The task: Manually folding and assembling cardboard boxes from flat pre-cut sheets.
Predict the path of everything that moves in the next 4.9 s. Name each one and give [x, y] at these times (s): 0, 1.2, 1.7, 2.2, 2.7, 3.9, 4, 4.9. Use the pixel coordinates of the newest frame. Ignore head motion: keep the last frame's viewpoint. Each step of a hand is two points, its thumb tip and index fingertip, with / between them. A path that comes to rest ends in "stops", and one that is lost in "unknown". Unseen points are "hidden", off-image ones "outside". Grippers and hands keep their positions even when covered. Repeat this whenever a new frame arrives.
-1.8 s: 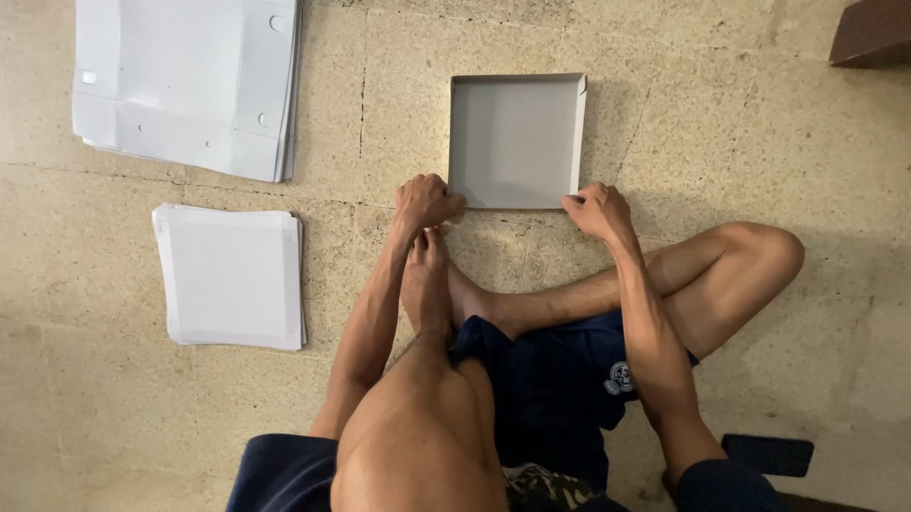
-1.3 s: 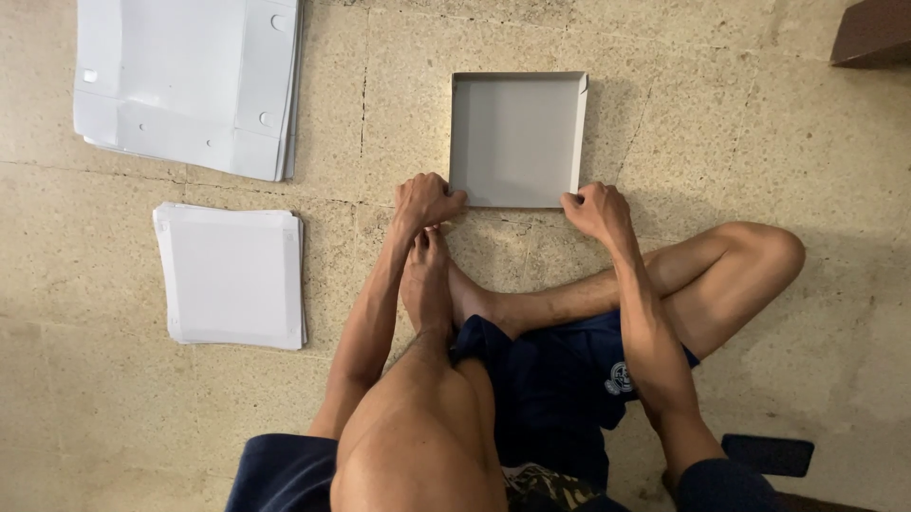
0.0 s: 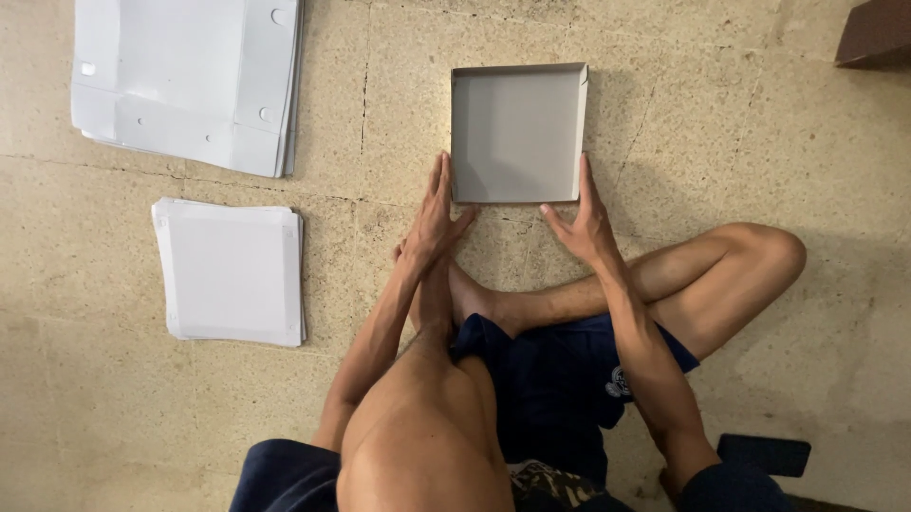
shallow white cardboard lid with grey inside: [518, 135] [515, 144] [503, 138] [501, 138] [500, 135] stops
left hand: [473, 211]/[445, 153] [461, 186]/[447, 152] [559, 101]/[555, 94] [565, 88]/[562, 83] [558, 85]/[560, 77] [559, 89]/[564, 77] stops
right hand: [542, 207]/[583, 154] [544, 207]/[573, 157] [571, 135]/[581, 111] [564, 129]/[567, 113] [569, 83]/[567, 81] [574, 77]/[569, 83] [573, 76]/[568, 84] [570, 80]/[567, 91]

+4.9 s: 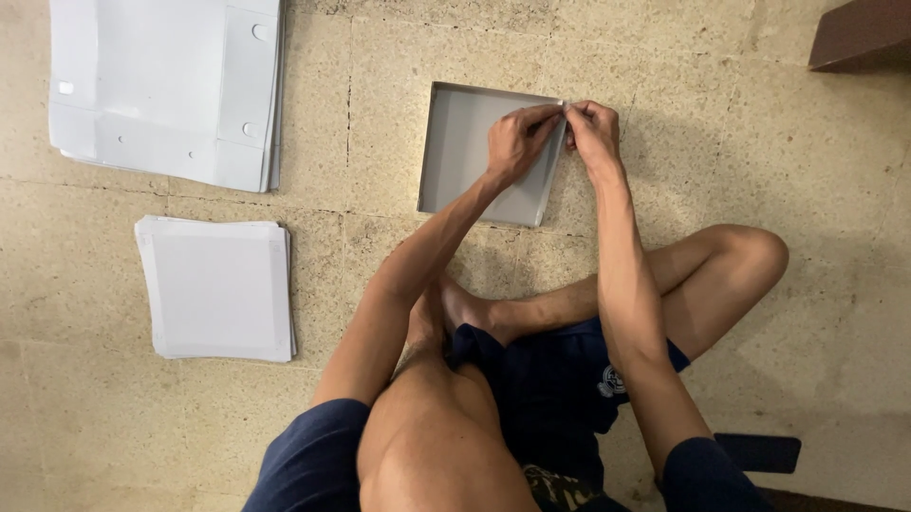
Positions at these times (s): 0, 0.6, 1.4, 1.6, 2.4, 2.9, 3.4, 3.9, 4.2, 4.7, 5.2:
shallow white cardboard lid with grey inside: [488, 154] [489, 155] [487, 156] [489, 156] [491, 161] [492, 160] [498, 164] [507, 167] stops
left hand: [554, 119]/[560, 109] [554, 119]/[558, 110] [552, 122]/[558, 115] [551, 126]/[558, 118] [551, 126]/[555, 120] [543, 125]/[551, 108] [453, 114]/[429, 107] [451, 117]/[449, 117] [450, 109]/[451, 117] [450, 113]/[455, 128] [452, 112]/[454, 118]
right hand: [563, 106]/[560, 116] [565, 110]/[560, 123] [568, 112]/[562, 121] [569, 114]/[565, 115] [566, 119]/[559, 114] [562, 116]/[563, 113] [561, 114]/[566, 122] [571, 112]/[566, 118] [574, 111]/[566, 127] [575, 116]/[566, 133] [571, 116]/[566, 135]

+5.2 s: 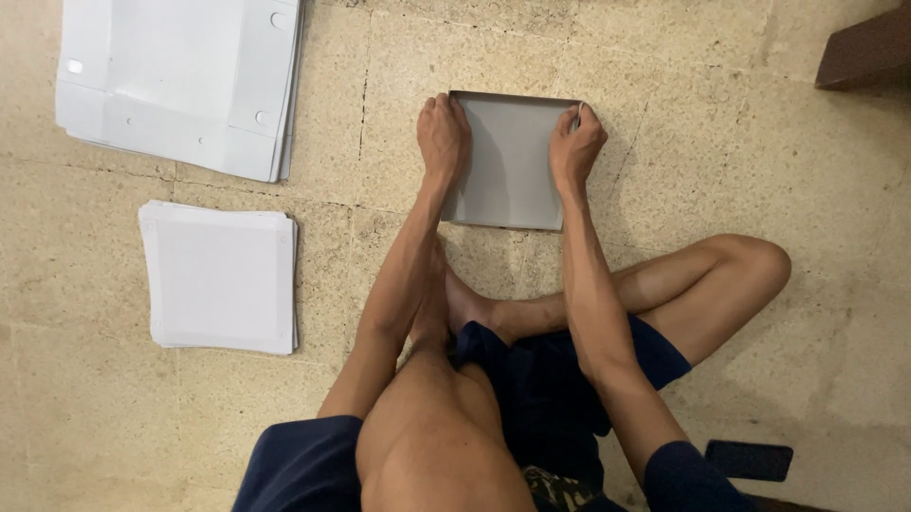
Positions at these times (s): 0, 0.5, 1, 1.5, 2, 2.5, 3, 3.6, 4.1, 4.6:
left hand: [454, 101]/[454, 108] [452, 102]/[455, 113] [449, 97]/[453, 91] [454, 96]/[470, 96] [456, 104]/[471, 95] [455, 106]/[471, 101] [459, 97]/[462, 84] [454, 101]/[461, 113] stops
right hand: [574, 110]/[568, 129] [577, 114]/[569, 130] [571, 113]/[565, 95] [575, 113]/[563, 103] [574, 119]/[564, 105] [574, 120]/[562, 108] [576, 105]/[570, 105] [581, 103]/[569, 128] stops

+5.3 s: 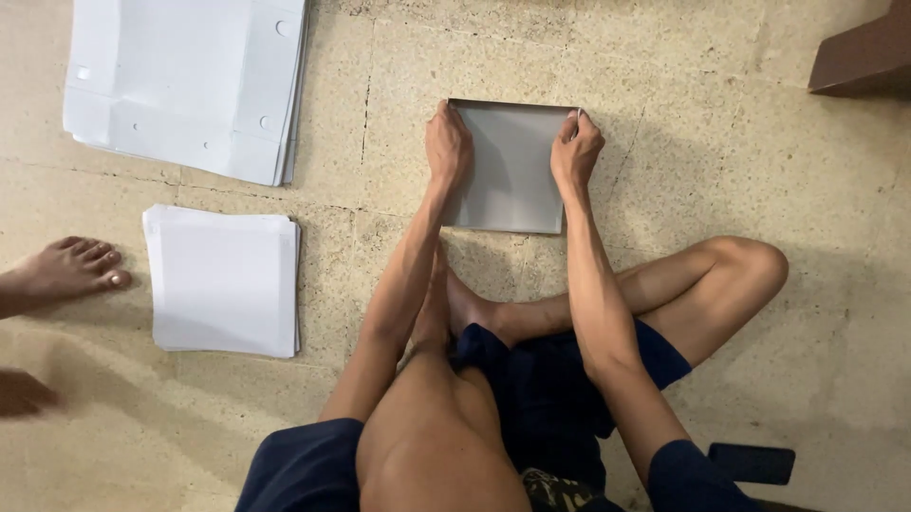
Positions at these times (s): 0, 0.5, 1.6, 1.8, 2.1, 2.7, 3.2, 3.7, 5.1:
shallow white cardboard lid with grey inside: [508, 166] [509, 165] [515, 166] [517, 164] [517, 156] [519, 155] [519, 146] [518, 146] [520, 127]
left hand: [452, 109]/[459, 118] [454, 114]/[459, 114] [469, 106]/[477, 87] [469, 99]/[475, 83] [465, 87]/[474, 70] [465, 84]/[472, 67] [466, 70]/[476, 53] [461, 75]/[475, 58] [452, 176]/[437, 182]
right hand: [579, 116]/[566, 135] [581, 114]/[568, 132] [581, 116]/[566, 109] [582, 112]/[568, 105] [586, 99]/[572, 92] [589, 89]/[573, 84] [589, 86]/[572, 78] [589, 86]/[573, 79] [579, 184]/[587, 191]

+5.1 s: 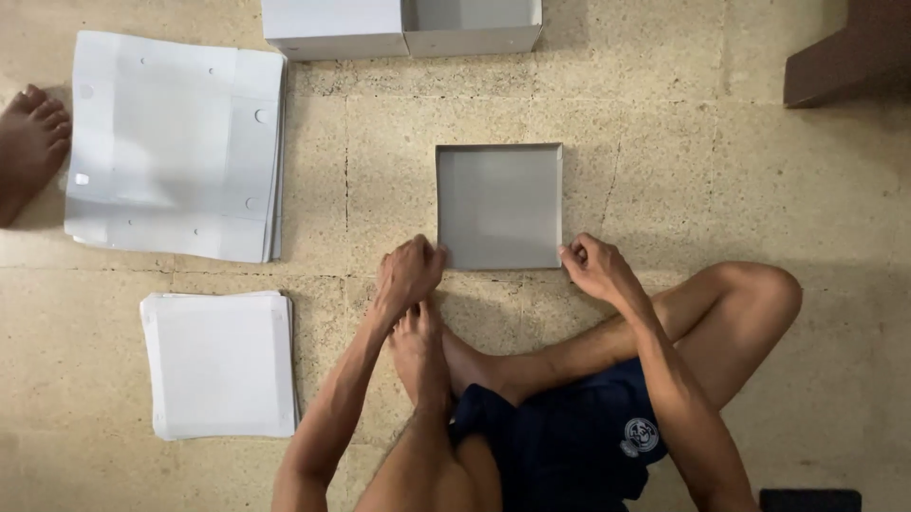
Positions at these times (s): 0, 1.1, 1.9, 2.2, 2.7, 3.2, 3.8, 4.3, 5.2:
shallow white cardboard lid with grey inside: [500, 206] [508, 220] [506, 216] [505, 213] [507, 209] [503, 214] [509, 218] [509, 215] [505, 227]
left hand: [441, 256]/[429, 263] [450, 274]/[442, 288] [446, 268]/[436, 285] [447, 245]/[424, 259] [444, 157]/[441, 161] [439, 166]/[437, 172] [444, 205]/[431, 193] [458, 220]/[445, 189] [448, 204]/[448, 193]
right hand: [562, 253]/[573, 257] [569, 270]/[577, 285] [568, 265]/[575, 279] [576, 238]/[588, 257] [567, 151]/[566, 159] [562, 157]/[564, 164] [562, 188]/[580, 178] [550, 195]/[573, 174] [572, 200]/[568, 186]

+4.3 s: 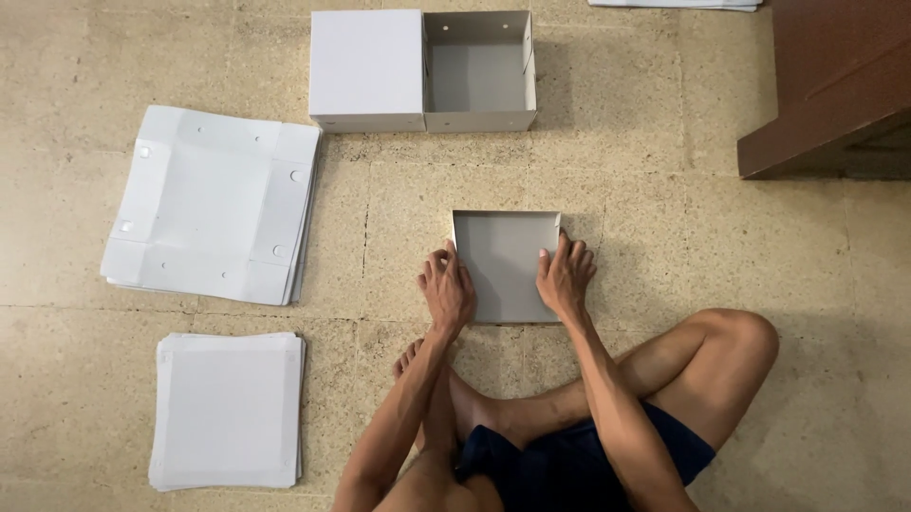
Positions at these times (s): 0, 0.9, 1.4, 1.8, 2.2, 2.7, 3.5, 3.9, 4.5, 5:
shallow white cardboard lid with grey inside: [507, 267] [504, 275] [534, 279] [585, 257] [586, 266] [569, 250] [571, 245] [559, 278] [523, 244] [507, 165]
deep open cardboard box with holes: [480, 71] [480, 71] [480, 71] [480, 71] [480, 71] [508, 55] [536, 178] [523, 227] stops
left hand: [464, 268]/[453, 243] [455, 256]/[455, 248] [468, 257]/[476, 245] [522, 247]/[532, 237] [547, 195]/[550, 200] [499, 130]/[506, 121] [507, 255]/[510, 260] [485, 286]/[484, 290] [466, 264]/[457, 261] [461, 182]/[448, 182]
right hand: [542, 252]/[560, 235] [560, 248]/[556, 240] [614, 241]/[600, 255] [615, 240]/[594, 252] [601, 237]/[574, 251] [605, 234]/[584, 254] [619, 247]/[597, 239] [608, 288]/[599, 277] [577, 249]/[581, 241] [558, 168]/[569, 165]

